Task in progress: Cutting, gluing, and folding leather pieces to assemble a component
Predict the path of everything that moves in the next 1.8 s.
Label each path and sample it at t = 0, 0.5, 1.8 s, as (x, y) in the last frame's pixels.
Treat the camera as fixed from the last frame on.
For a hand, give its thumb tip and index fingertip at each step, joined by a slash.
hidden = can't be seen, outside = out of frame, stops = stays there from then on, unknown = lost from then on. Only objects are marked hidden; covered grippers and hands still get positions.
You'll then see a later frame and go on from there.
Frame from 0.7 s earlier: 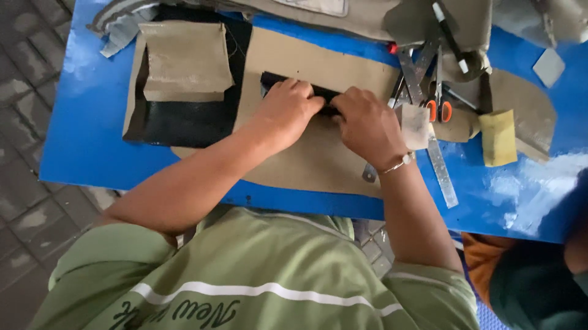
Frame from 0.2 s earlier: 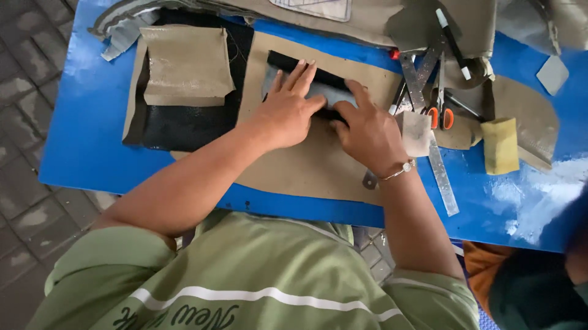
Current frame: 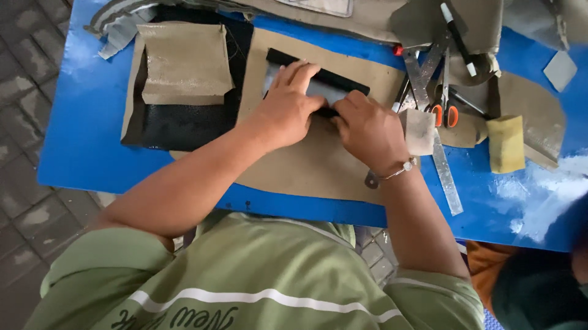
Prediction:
left hand: (308, 110)/(310, 114) (304, 107)/(312, 104) (308, 109)/(309, 96)
right hand: (338, 121)/(341, 114) (336, 120)/(340, 115) (337, 113)/(346, 98)

